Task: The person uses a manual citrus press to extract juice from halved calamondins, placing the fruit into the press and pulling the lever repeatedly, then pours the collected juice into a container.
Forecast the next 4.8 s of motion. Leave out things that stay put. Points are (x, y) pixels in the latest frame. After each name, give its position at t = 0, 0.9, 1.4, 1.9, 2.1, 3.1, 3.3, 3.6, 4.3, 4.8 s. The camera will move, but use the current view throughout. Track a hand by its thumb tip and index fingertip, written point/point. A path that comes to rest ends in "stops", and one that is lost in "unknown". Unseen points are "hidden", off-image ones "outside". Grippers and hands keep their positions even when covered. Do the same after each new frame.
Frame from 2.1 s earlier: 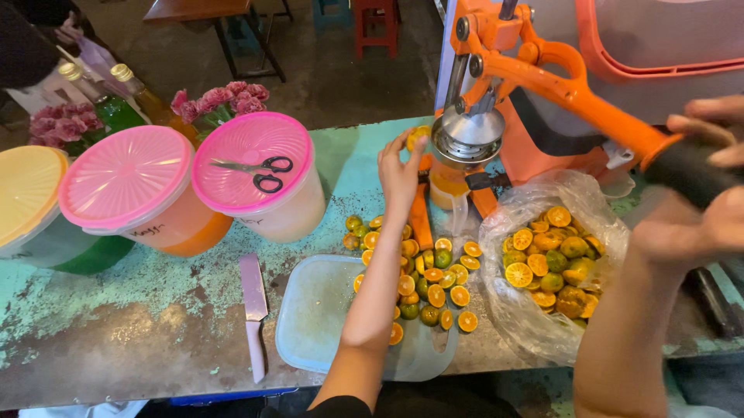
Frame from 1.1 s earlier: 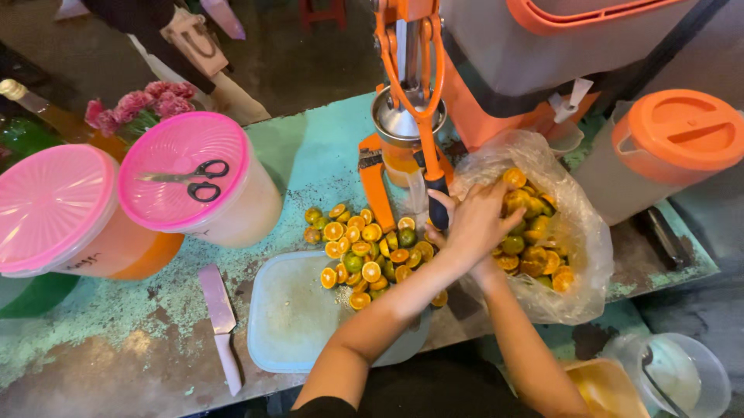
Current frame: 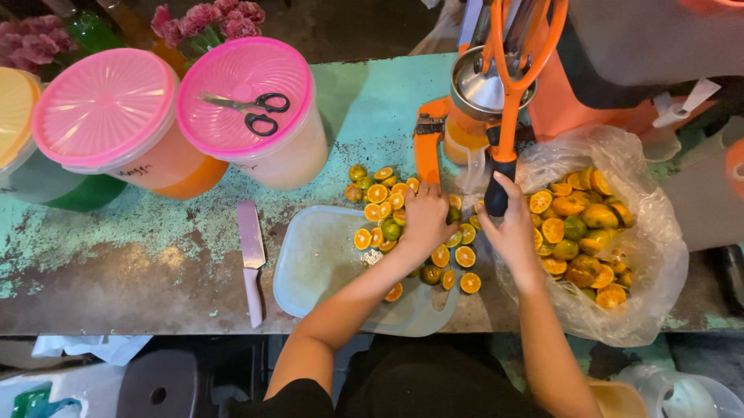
orange citrus press lever with black grip: (508, 125) (559, 147) (712, 82) outside (742, 33) (512, 130) (508, 129) (511, 129) (520, 130) (556, 144)
green-skinned calamondin half: hidden (447, 144) (470, 101) hidden hidden hidden hidden hidden hidden hidden
left hand: (455, 227)/(445, 206) (457, 154)/(444, 133) (482, 108)/(463, 87) (503, 93)/(481, 64) (495, 99)/(482, 67) (470, 46)/(445, 40) (471, 48)/(445, 41) (471, 48)/(434, 36) stops
right hand: (478, 206)/(500, 175) (538, 253)/(599, 233) outside outside outside (489, 188)/(498, 181) (486, 188)/(495, 180) (488, 189)/(497, 181) (497, 199)/(506, 183) (537, 224)/(546, 222)

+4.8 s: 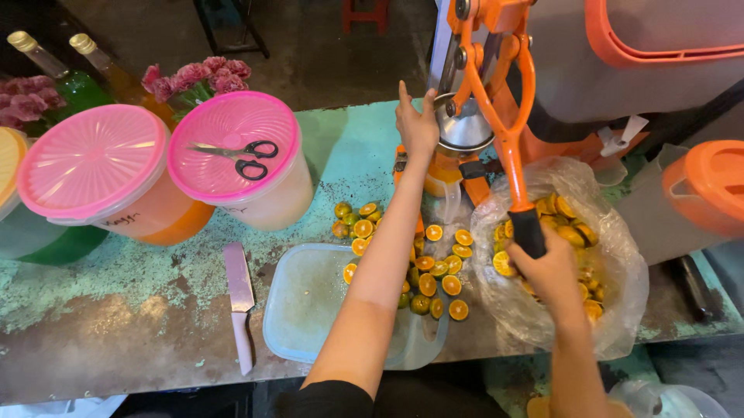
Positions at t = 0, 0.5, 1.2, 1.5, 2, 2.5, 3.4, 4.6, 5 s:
orange citrus press lever with black grip: (514, 172) (480, 160) (515, 167) (479, 155) (510, 169) (483, 160) (513, 166) (502, 167) (486, 165)
right hand: (507, 242)/(514, 240) (466, 216)/(472, 213) (513, 248)/(518, 242) (465, 221)/(472, 218) (512, 250)/(516, 249) (470, 222)/(477, 223) (513, 250)/(515, 246) (491, 249)/(506, 237) (465, 238)/(493, 218)

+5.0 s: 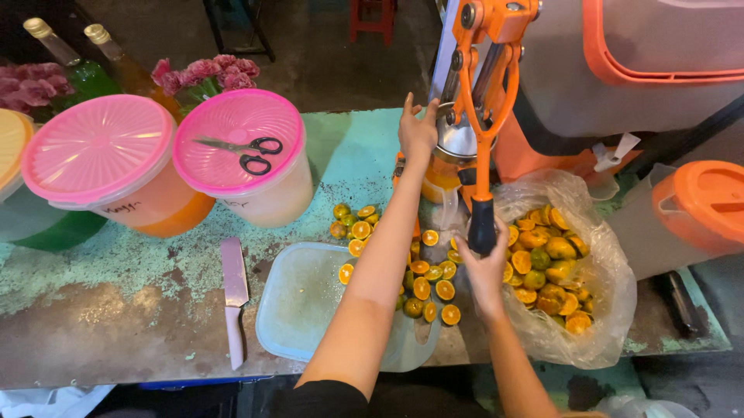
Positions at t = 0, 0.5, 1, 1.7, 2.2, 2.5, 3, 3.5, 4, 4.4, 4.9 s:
orange citrus press lever with black grip: (484, 168) (571, 152) (644, 79) (512, 181) (481, 167) stops
green-skinned calamondin half: hidden hidden hidden (400, 136) (421, 122) (423, 118) (430, 112) stops
left hand: (437, 103)/(407, 95) (434, 97)/(411, 88) (452, 136)/(441, 109) (397, 145)/(399, 132) (411, 126)/(423, 110) (422, 122)/(422, 102) (437, 122)/(434, 99) stops
right hand: (460, 240)/(488, 222) (613, 292)/(676, 246) outside (497, 266)/(545, 255) (454, 234)/(489, 223) stops

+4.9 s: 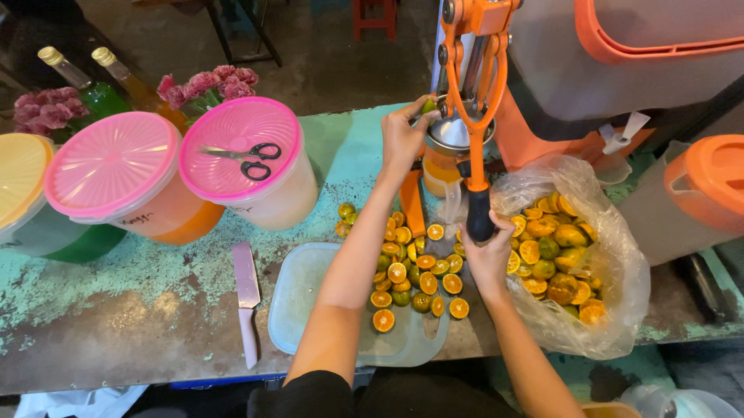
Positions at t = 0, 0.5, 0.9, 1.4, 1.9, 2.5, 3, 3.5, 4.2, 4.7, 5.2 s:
small clear plastic measuring cup: (442, 173) (442, 173) (442, 173) (442, 173) (442, 173) (442, 173) (442, 173) (464, 179) (426, 172) (413, 173) (416, 179)
left hand: (434, 112)/(431, 92) (434, 113)/(429, 93) (434, 113)/(428, 95) (436, 113)/(428, 96) (432, 124)/(433, 105) (568, 222)/(576, 205) (517, 222)/(515, 203) (390, 228)/(393, 218) (366, 208)/(373, 202) (356, 202)/(366, 197) (361, 206)/(371, 198)
right hand: (460, 227)/(494, 215) (460, 227)/(494, 215) (460, 228)/(495, 216) (461, 229)/(495, 218) (459, 229)/(494, 216) (484, 254)/(498, 241) (465, 269)/(465, 259) (477, 193)/(484, 199) (448, 189)/(445, 205) (432, 195)/(432, 193) (439, 207)/(436, 211)

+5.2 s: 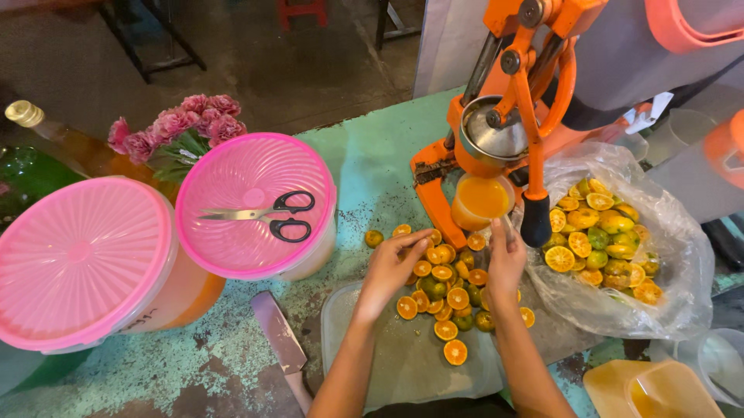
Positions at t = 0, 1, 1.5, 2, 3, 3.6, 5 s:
small clear plastic measuring cup: (481, 201) (567, 277) outside outside outside outside outside
left hand: (426, 243)/(430, 229) (524, 257)/(525, 245) (667, 338)/(676, 333) (679, 368)/(693, 363) (690, 376)/(702, 375) (690, 377)/(700, 376) (701, 380)/(708, 379)
right hand: (499, 223)/(492, 226) (598, 315)/(595, 305) outside outside outside outside outside

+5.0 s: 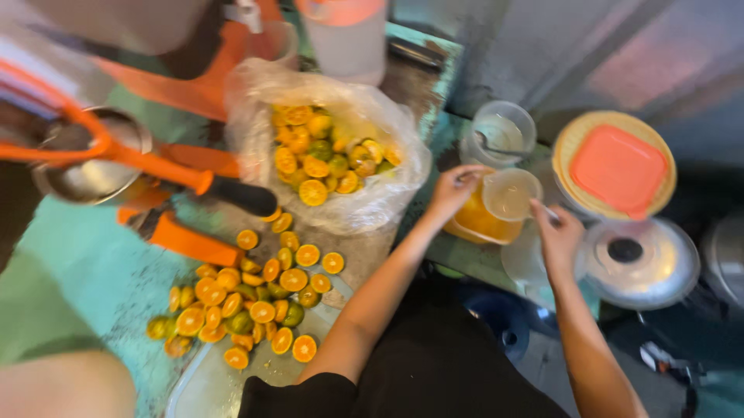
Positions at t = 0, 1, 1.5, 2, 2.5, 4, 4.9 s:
orange citrus press lever with black grip: (151, 165) (151, 165) (151, 165) (129, 171) (147, 160) (159, 153) (162, 151)
small clear plastic measuring cup: (511, 195) (251, 178) (202, 182) (181, 190) stops
left hand: (479, 176)/(484, 169) (203, 286)/(198, 270) (175, 271)/(169, 256) (234, 234)/(212, 223) (244, 239)/(217, 231) (188, 314)/(151, 315) (192, 308)/(167, 316)
right hand: (535, 205)/(541, 222) (269, 196)/(271, 187) (225, 202)/(231, 173) (240, 210)/(222, 162) (244, 210)/(231, 165) (254, 202)/(250, 170) (253, 199)/(250, 165)

